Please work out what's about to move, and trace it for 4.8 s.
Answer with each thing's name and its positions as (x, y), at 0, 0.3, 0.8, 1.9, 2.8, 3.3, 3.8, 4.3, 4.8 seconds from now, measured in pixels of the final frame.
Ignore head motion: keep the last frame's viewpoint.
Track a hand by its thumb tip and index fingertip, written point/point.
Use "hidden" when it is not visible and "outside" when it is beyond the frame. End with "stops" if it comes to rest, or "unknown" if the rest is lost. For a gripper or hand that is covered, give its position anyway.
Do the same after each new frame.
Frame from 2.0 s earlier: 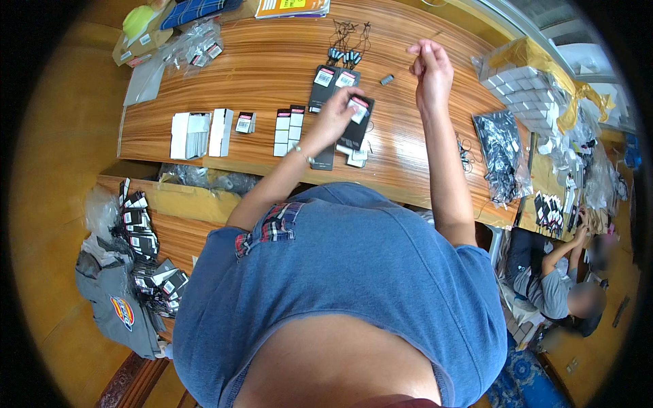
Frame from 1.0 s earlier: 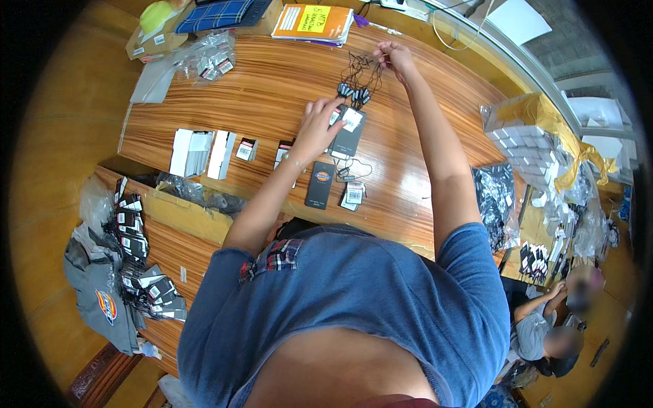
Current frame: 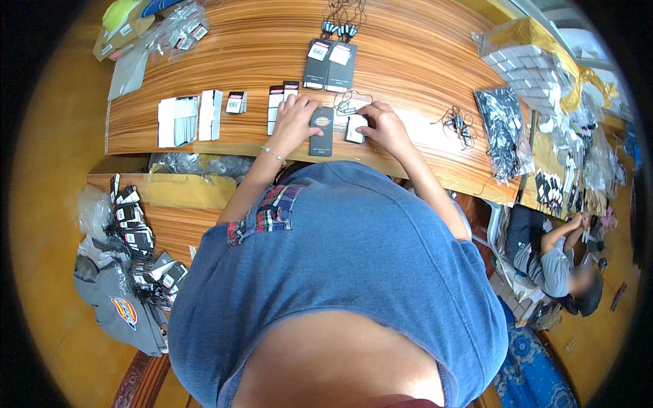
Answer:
black logo hang tag: (321, 132) (321, 128) (318, 125) (328, 124) (349, 108) (352, 109) (353, 108) (367, 82) hidden
small barcode tag: (356, 129) (358, 126) (360, 124) (328, 111) (356, 98) (359, 99) (361, 100) hidden hidden
black cord with plastic seal: (344, 105) (344, 105) (344, 105) (355, 106) hidden hidden hidden hidden (365, 107)
left hand: (320, 133)/(319, 108) (320, 124)/(318, 106) (320, 116)/(323, 103) (326, 111)/(325, 100) (355, 99)/(353, 86) (361, 100)/(359, 87) (363, 104)/(364, 92) (368, 101)/(379, 98) (355, 108)/(360, 99)
right hand: (362, 128)/(363, 114) (364, 124)/(366, 112) (360, 122)/(363, 113) (385, 88)/(388, 84) (369, 99)/(370, 95) (371, 97)/(372, 93) (373, 98)/(374, 89) (388, 91)/(384, 88) (430, 63)/(425, 62)

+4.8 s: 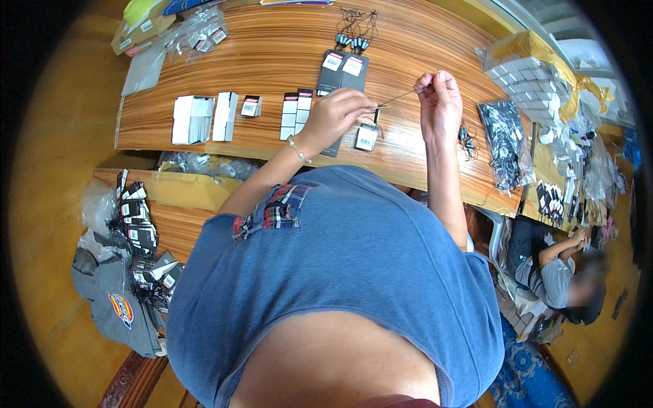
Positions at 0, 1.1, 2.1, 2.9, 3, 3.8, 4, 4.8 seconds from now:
black logo hang tag: hidden hidden (375, 117) (358, 112) (355, 116) (372, 107) (372, 105) (373, 93)
long white label with black and pink top: (289, 116) (289, 116) (364, 91) (337, 65) (337, 65) hidden hidden hidden
black cord with plastic seal: (377, 114) (388, 102) (379, 111) (371, 107) (372, 105) (380, 89) (372, 97) (365, 81)
left hand: (368, 115)/(373, 107) (286, 111)/(287, 90) (375, 94)/(377, 83) (369, 92)/(377, 87) (371, 96)/(378, 94) (361, 96)/(366, 85) (383, 111)/(374, 82) (368, 85)/(365, 75)
right hand: (439, 74)/(434, 74) (405, 90)/(405, 82) (392, 93)/(402, 84) (391, 86)/(382, 79) (388, 89)/(381, 85) (423, 67)/(417, 64) (416, 67)/(409, 64) (407, 76)/(407, 68)

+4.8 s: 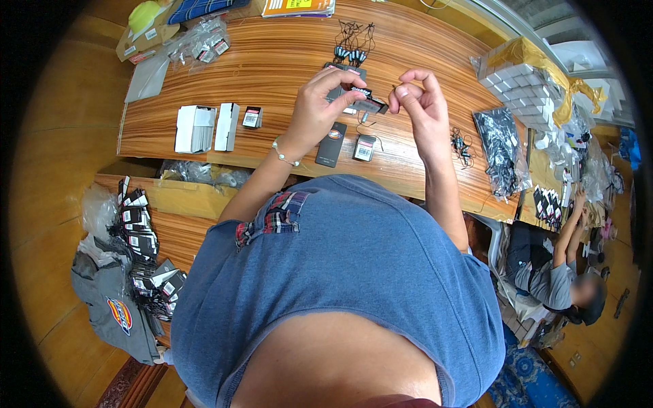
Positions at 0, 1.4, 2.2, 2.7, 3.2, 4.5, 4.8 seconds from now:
black logo hang tag: (369, 104) (360, 127) (362, 126) (361, 117) (355, 131) hidden hidden
black cord with plastic seal: (361, 93) (375, 104) (378, 102) (371, 100) (371, 120) hidden hidden
left hand: (364, 96)/(361, 86) (370, 102)/(374, 97) (372, 101)/(376, 94) (365, 99)/(368, 90) (368, 113)/(372, 109) (304, 67)/(301, 64) (311, 69)/(309, 68)
right hand: (401, 87)/(401, 79) (382, 107)/(386, 97) (382, 101)/(383, 94) (376, 104)/(370, 106) (374, 121)/(366, 120) (395, 122)/(388, 118) (394, 123)/(387, 118)

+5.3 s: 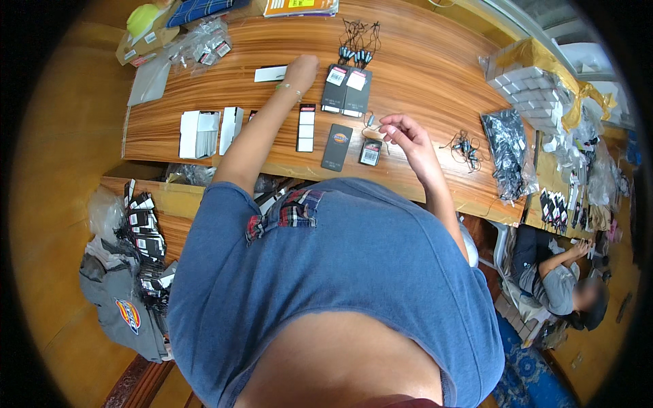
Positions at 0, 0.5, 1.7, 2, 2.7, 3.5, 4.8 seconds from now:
black logo hang tag: hidden hidden (338, 113) (329, 84) (334, 85) stops
long white label with black and pink top: (276, 73) (351, 84) hidden hidden hidden hidden hidden
small barcode tag: hidden hidden (343, 101) (330, 71) (335, 75) stops
small barcode tag: (370, 152) (370, 152) (370, 152) (370, 152) (370, 152) (369, 151) (340, 143)
black cord with plastic seal: hidden hidden (371, 72) (343, 54) (343, 54) hidden hidden
left hand: (312, 69)/(312, 68) (342, 74)/(344, 66) (345, 103)/(346, 84) (335, 79)/(331, 64) (328, 121)/(322, 99) (336, 154)/(338, 126) (336, 140)/(336, 132)
right hand: (388, 128)/(381, 123) (350, 88)/(344, 87) (401, 40)/(390, 45) (378, 7)/(370, 14) (366, 18)/(363, 23) (373, 151)/(377, 141) (371, 119)/(379, 116)

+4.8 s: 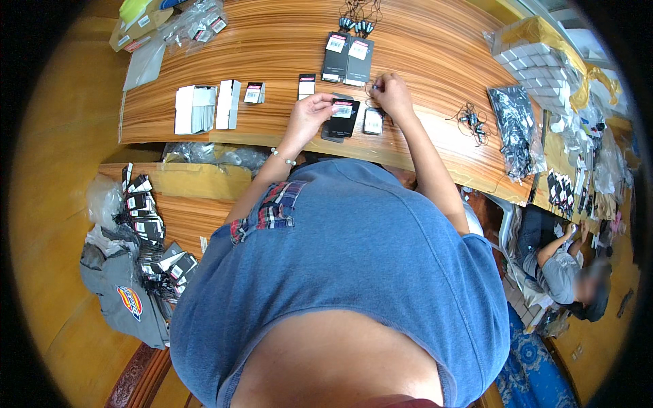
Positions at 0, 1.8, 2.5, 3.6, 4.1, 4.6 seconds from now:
black logo hang tag: (341, 117) (368, 64) (376, 66) hidden hidden (368, 64)
long white label with black and pink top: (306, 88) (306, 88) (306, 88) (306, 88) (306, 88) (327, 85)
small barcode tag: (342, 109) (371, 56) (377, 60) hidden hidden hidden
black cord with plastic seal: (373, 90) hidden (389, 90) hidden (410, 82) (405, 86)
left hand: (337, 108)/(338, 100) (364, 54)/(365, 37) (375, 64)/(380, 51) (315, 90)/(310, 59) (305, 110)/(302, 85) (323, 68)/(318, 53)
right hand: (373, 88)/(382, 85) (388, 63)/(391, 59) (391, 61)/(398, 61) (451, 44)/(446, 42) (433, 46)/(429, 38) (395, 62)/(397, 51)

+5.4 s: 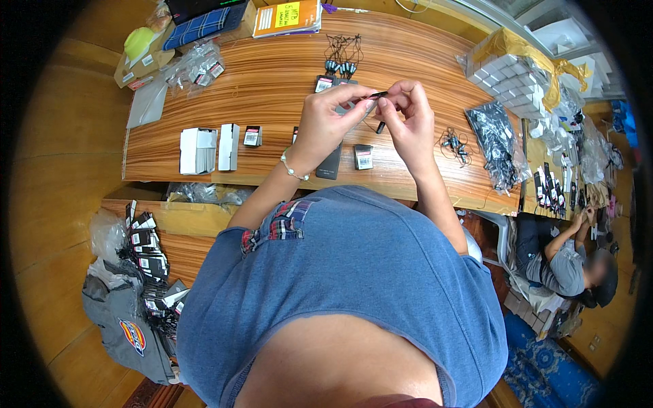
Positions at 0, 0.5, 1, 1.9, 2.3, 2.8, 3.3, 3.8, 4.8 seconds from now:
black logo hang tag: (370, 123) (380, 135) (344, 149) (370, 138) (379, 133) (373, 133) (372, 137) (358, 147) (360, 139)
long white label with black and pink top: (357, 101) (342, 90) (328, 81) hidden hidden hidden hidden hidden hidden
small barcode tag: hidden hidden hidden (369, 122) (382, 125) (373, 129) (372, 133) (357, 144) (363, 129)
black cord with plastic seal: (381, 126) (379, 120) (365, 119) (370, 108) (387, 105) (367, 100) (370, 103) (365, 126) (383, 103)
left hand: (369, 103)/(373, 93) (367, 105)/(378, 97) (364, 110)/(372, 106) (352, 107)/(354, 107) (376, 122)/(369, 110) (370, 105)/(368, 97) (372, 107)/(370, 101) (364, 124)/(362, 123) (362, 125)/(360, 99)
right hand: (382, 100)/(390, 93) (385, 96)/(388, 87) (383, 97)/(380, 100) (443, 70)/(432, 68) (438, 77)/(429, 66) (384, 105)/(389, 93) (382, 113)/(388, 100) (367, 126)/(375, 113) (393, 92)/(383, 92)

